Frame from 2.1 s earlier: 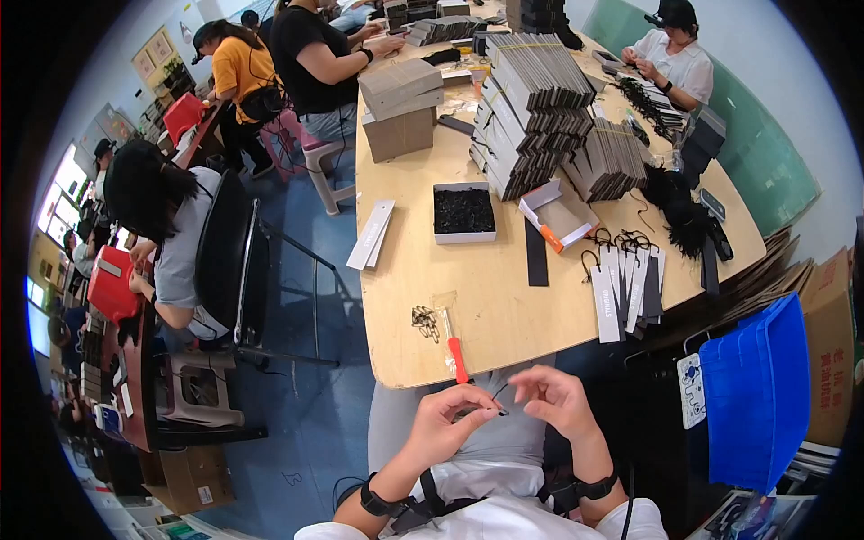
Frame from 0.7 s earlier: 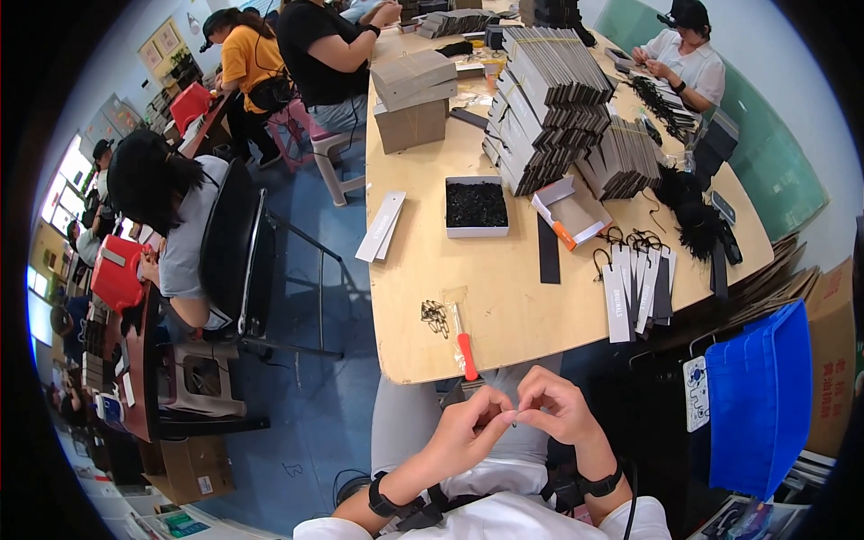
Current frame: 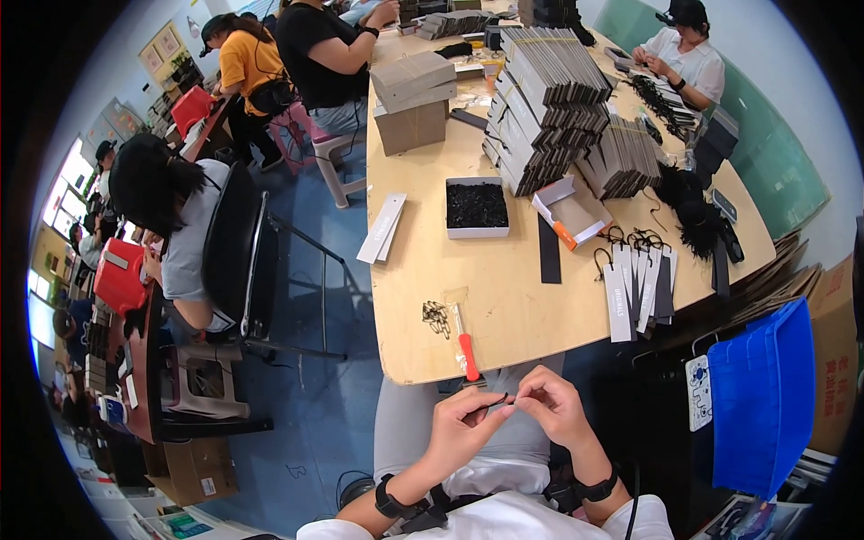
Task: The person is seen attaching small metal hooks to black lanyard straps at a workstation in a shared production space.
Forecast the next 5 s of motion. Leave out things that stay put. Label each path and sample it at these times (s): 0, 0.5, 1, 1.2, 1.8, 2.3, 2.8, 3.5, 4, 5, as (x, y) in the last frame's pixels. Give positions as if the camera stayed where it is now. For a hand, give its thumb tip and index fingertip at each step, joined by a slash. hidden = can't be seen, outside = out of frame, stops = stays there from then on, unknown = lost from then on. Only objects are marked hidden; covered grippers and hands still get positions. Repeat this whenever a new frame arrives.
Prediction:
black cord loop with small hook: (505, 400) (499, 403) (492, 408) (491, 411) (486, 405) (485, 400) (485, 393) (493, 401) stops
left hand: (506, 411)/(505, 395) (506, 414)/(505, 413) (490, 421)/(493, 418) (494, 422)/(493, 418) (486, 411)/(489, 404) (488, 405)/(488, 397) (482, 399)/(479, 394) (483, 404)/(487, 396) (489, 396)/(493, 394) (489, 399)/(491, 396)
right hand: (517, 401)/(521, 398) (518, 402)/(516, 398) (508, 407)/(506, 403) (508, 408)/(511, 404) (494, 408)/(500, 398) (504, 402)/(496, 395) (500, 398)/(500, 393) (503, 404)/(502, 402) (506, 398)/(507, 391) (513, 402)/(506, 391)

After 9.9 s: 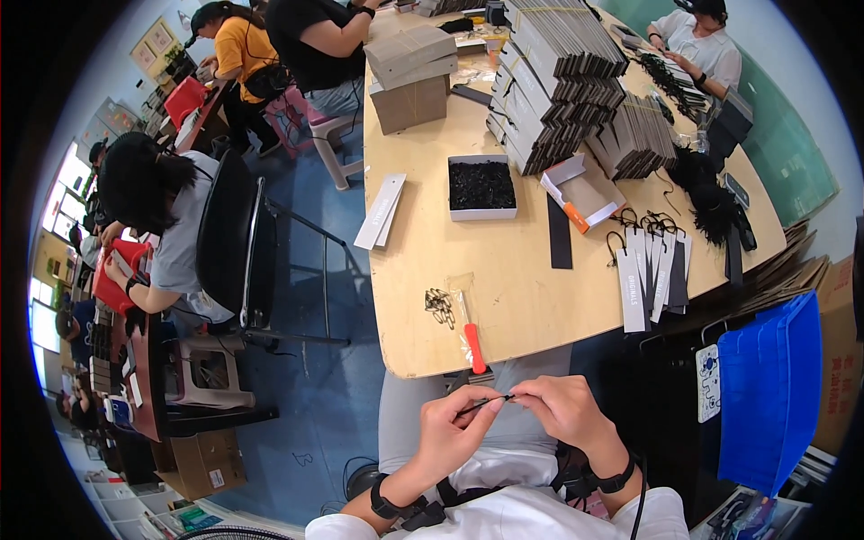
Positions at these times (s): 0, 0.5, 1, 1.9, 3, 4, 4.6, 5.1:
black cord loop with small hook: (498, 398) (504, 399) (503, 400) (510, 403) (507, 397) (511, 405) (493, 408) (483, 413)
left hand: (497, 402)/(495, 395) (501, 403)/(501, 396) (501, 401)/(504, 396) (503, 411)/(504, 401) (500, 399)/(493, 396) (493, 407)/(493, 401) (448, 409)/(452, 397) (422, 399)/(435, 390)
right hand: (520, 397)/(521, 390) (523, 398)/(523, 392) (513, 408)/(513, 393) (528, 411)/(518, 387) (517, 409)/(521, 389) (519, 410)/(522, 401) (533, 414)/(534, 403) (527, 417)/(529, 413)

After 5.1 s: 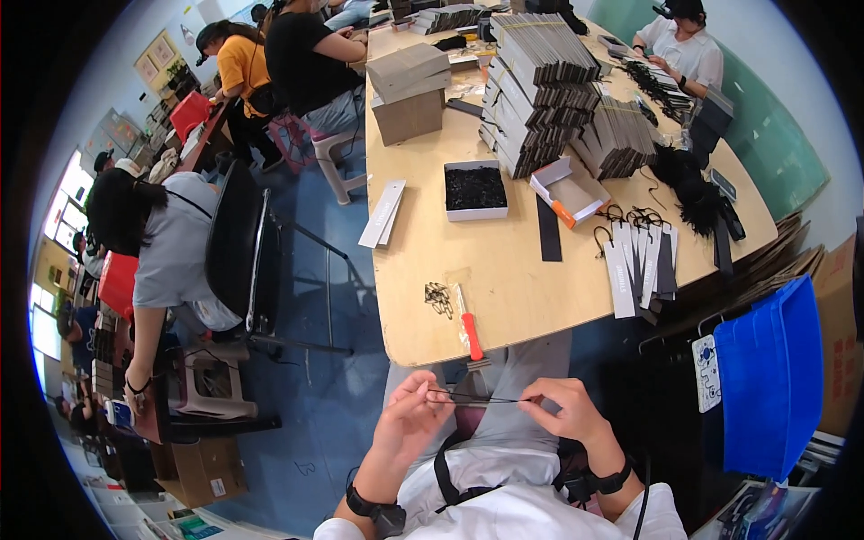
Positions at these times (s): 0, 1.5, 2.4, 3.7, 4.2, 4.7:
black cord loop with small hook: (481, 400) (506, 380) (503, 389) (504, 412) (499, 402) (515, 326)
single gray hang tag: hidden hidden hidden hidden (508, 409) (569, 348)
left hand: (422, 384)/(434, 377) (468, 380)/(469, 370) (477, 400)/(475, 396) (499, 417)/(499, 409) (493, 390)/(478, 380) (474, 333)/(465, 327)
right hand: (524, 404)/(526, 401) (529, 379)/(529, 376) (523, 392)/(523, 392) (513, 417)/(512, 402) (493, 418)/(490, 390) (568, 360)/(574, 354)

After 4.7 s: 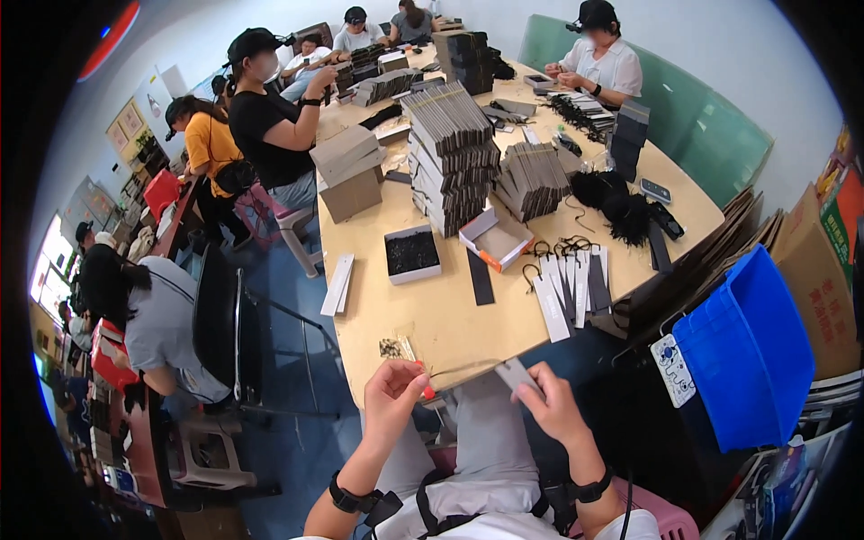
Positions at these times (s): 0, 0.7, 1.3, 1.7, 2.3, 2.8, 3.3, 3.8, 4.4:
left hand: (425, 378)/(418, 374) (317, 431)/(318, 430) (324, 456)/(328, 457) (335, 470)/(339, 474) (366, 376)/(364, 366) (381, 356)/(377, 341) (348, 336)/(347, 339) (335, 307)/(313, 290) (353, 304)/(334, 301)
right hand: (517, 388)/(524, 382) (554, 462)/(558, 465) (538, 471)/(540, 476) (536, 465)/(537, 472) (499, 379)/(501, 372) (599, 305)/(596, 311) (624, 252)/(629, 252) (654, 267)/(671, 266) (665, 263)/(679, 265)

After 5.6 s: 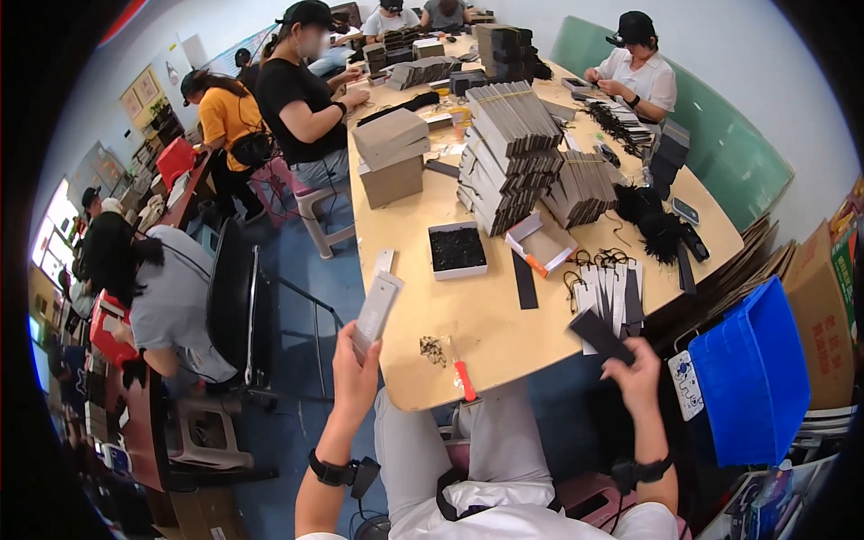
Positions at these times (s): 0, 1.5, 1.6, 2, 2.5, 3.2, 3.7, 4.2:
small stack of light gray tags: (375, 312) (459, 441) (459, 442) (458, 428) (444, 423) (458, 432) (435, 426) (455, 431)
small stack of black tags: (602, 339) (508, 412) (507, 411) (529, 401) (513, 429) (533, 410) (508, 421) (511, 409)
left hand: (377, 342)/(360, 324) (453, 456)/(435, 443) (453, 455)/(435, 442) (454, 444)/(435, 431) (441, 437)/(426, 427) (455, 446)/(441, 436) (432, 433)/(422, 430) (450, 445)/(441, 441)
right hand: (608, 364)/(617, 347) (513, 424)/(531, 418) (512, 424)/(530, 418) (525, 412)/(533, 407) (521, 438)/(528, 434) (533, 420)/(537, 414) (512, 430)/(523, 426) (514, 415)/(516, 414)

